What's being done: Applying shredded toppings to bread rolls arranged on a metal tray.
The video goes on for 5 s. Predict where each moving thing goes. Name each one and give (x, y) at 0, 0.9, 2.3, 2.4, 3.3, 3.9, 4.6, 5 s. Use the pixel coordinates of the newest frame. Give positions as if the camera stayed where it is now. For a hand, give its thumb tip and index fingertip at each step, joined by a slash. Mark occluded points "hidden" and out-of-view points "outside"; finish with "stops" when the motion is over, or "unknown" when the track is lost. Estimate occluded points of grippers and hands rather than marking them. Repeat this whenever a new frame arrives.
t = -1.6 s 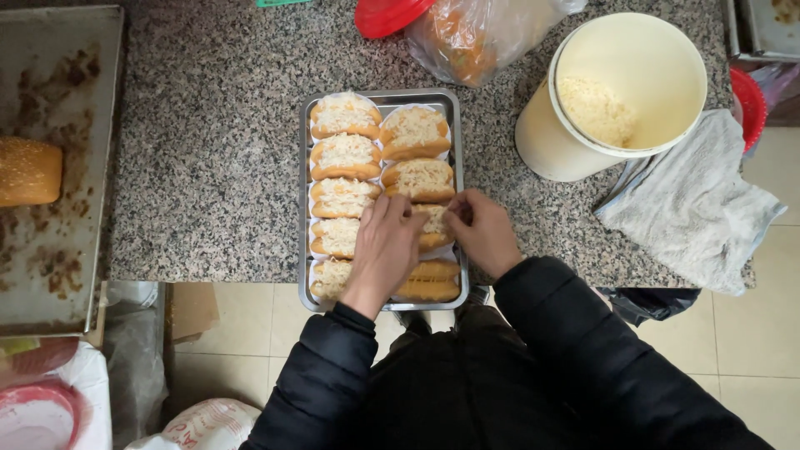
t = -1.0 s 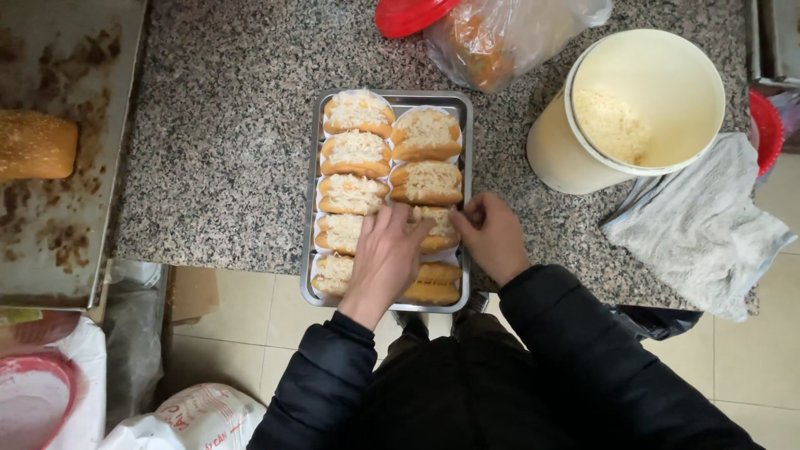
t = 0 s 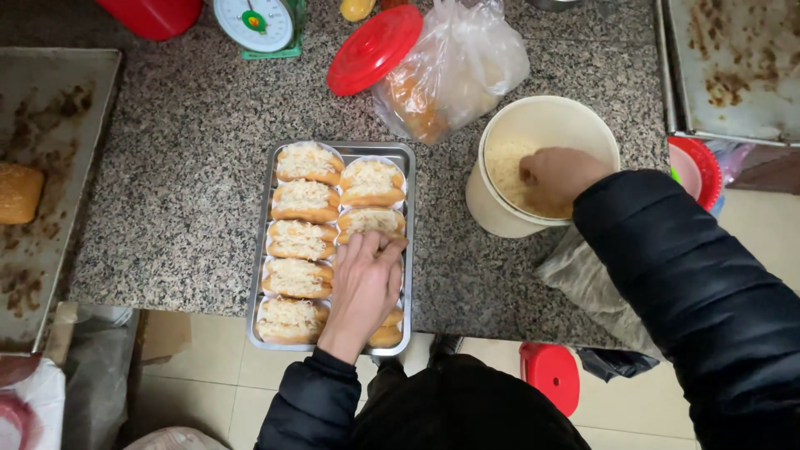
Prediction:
pinch of shredded topping: hidden (530, 148) (361, 262) (364, 263) (361, 267) hidden hidden hidden
left hand: (394, 263)/(407, 247) (416, 262)/(422, 250) (352, 268)/(358, 254) (354, 270)/(361, 261) (351, 289)/(348, 283) (358, 290)/(356, 287) (379, 285)/(374, 279) (366, 276)/(363, 275)
right hand: (525, 198)/(528, 182) (540, 141)/(532, 133) (371, 268)/(369, 256) (376, 271)/(375, 256) (378, 275)/(376, 267) (384, 281)/(385, 270) (395, 277)/(395, 270) (406, 264)/(409, 262)

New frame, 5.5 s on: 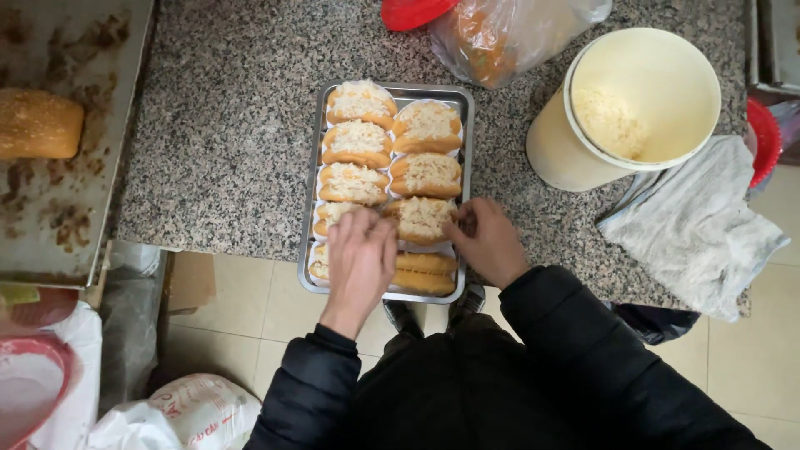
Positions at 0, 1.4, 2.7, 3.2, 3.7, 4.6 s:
pinch of shredded topping: hidden hidden hidden hidden (579, 106) (449, 203)
left hand: (389, 234)/(393, 236) (402, 221)/(413, 207) (464, 212)/(466, 177) (484, 216)/(483, 185) (493, 228)/(495, 209) (435, 237)/(433, 195)
right hand: (449, 220)/(462, 218) (446, 207)/(464, 200) (593, 144)/(590, 139) (582, 114)/(579, 112) (583, 111)/(579, 102) (456, 209)/(450, 192)

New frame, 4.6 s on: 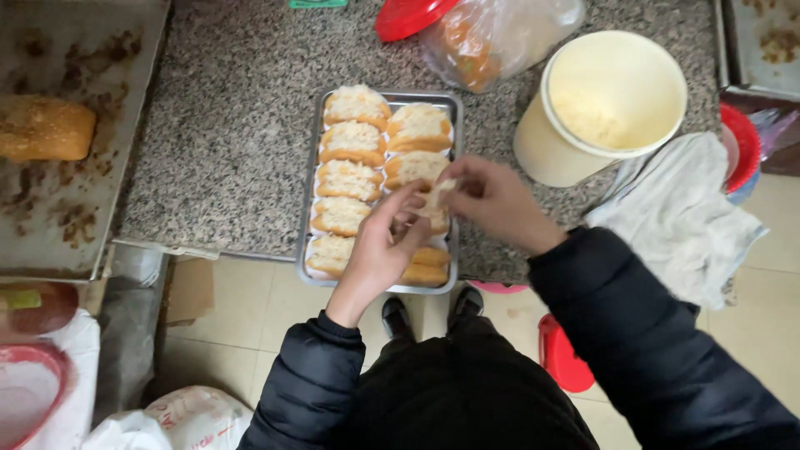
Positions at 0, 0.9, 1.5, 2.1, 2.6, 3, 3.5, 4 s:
pinch of shredded topping: (439, 193) (416, 259) (422, 262) (431, 263) hidden hidden hidden hidden
left hand: (425, 223)/(423, 183) (400, 259)/(409, 255) (393, 275)/(398, 267) (411, 273)/(411, 272) (416, 276)/(416, 272) (422, 276)/(427, 271) (389, 263)/(401, 248) (429, 235)/(439, 222)
right hand: (446, 198)/(440, 182) (425, 263)/(422, 252) (427, 269)/(427, 255) (438, 269)/(435, 258) (443, 267)/(441, 257) (448, 268)/(445, 260) (467, 258)/(449, 253) (612, 98)/(590, 93)

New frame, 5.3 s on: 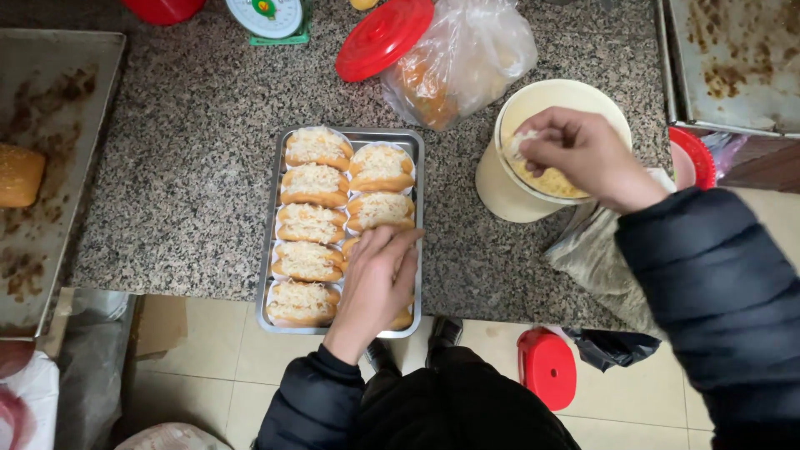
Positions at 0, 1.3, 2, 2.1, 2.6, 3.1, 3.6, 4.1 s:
pinch of shredded topping: (520, 143) (374, 295) hidden hidden hidden hidden hidden hidden
left hand: (414, 253)/(425, 234) (361, 298)/(364, 294) (368, 301)/(361, 299) (366, 296)/(358, 295) (382, 294)/(374, 295) (355, 309)/(356, 301) (360, 314)/(365, 307) (362, 317)/(371, 306)
right hand: (524, 150)/(518, 134) (386, 297)/(385, 287) (393, 295)/(394, 288) (394, 296)/(394, 286) (397, 295)/(398, 289) (398, 290)/(400, 282) (393, 292)/(408, 283) (420, 274)/(429, 273)

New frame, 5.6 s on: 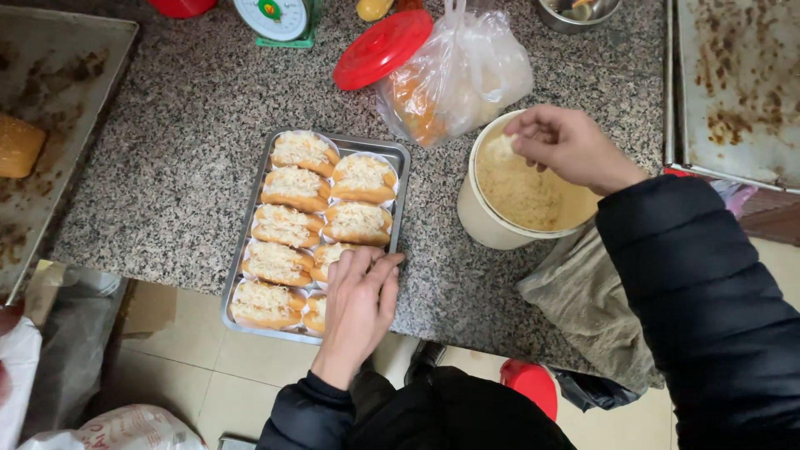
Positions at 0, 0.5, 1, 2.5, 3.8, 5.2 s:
pinch of shredded topping: (504, 148) (503, 167) (362, 255) (337, 313) hidden hidden
left hand: (395, 271)/(403, 262) (388, 274)/(399, 258) (356, 277)/(363, 245) (317, 324)/(317, 324) (316, 331)/(317, 330) (340, 342)/(340, 341)
right hand: (519, 147)/(513, 129) (517, 161)/(509, 148) (372, 249)/(365, 240) (353, 333)/(354, 323) (356, 336)/(354, 311) (388, 322)/(392, 312)

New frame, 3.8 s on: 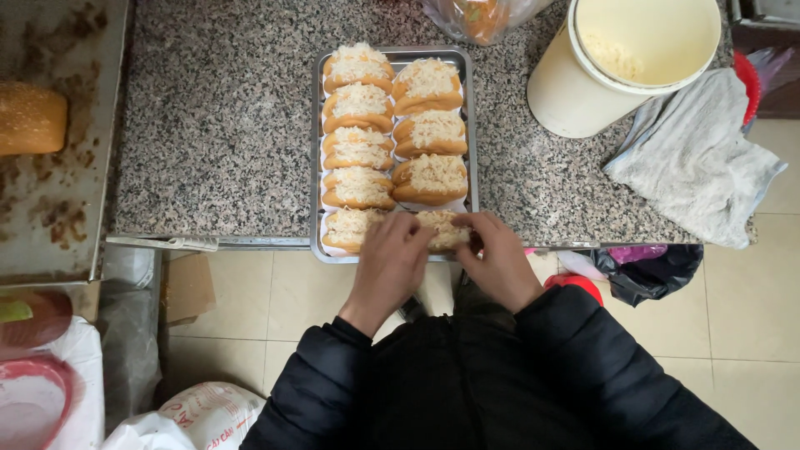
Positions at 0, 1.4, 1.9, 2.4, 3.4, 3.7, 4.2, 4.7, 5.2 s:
left hand: (427, 243)/(428, 241) (452, 250)/(450, 250) (463, 220)/(472, 198) (457, 216)/(465, 210) (464, 219)/(469, 217) (459, 215)/(466, 214) (452, 219)/(455, 215) (403, 215)/(408, 212) (407, 238)/(412, 230)
right hand: (460, 245)/(452, 222) (483, 230)/(484, 221) (462, 220)/(462, 207) (459, 225)/(460, 219) (467, 221)/(466, 216) (466, 218)/(464, 219) (463, 217)/(471, 217) (462, 220)/(475, 216) (454, 215)/(469, 212)

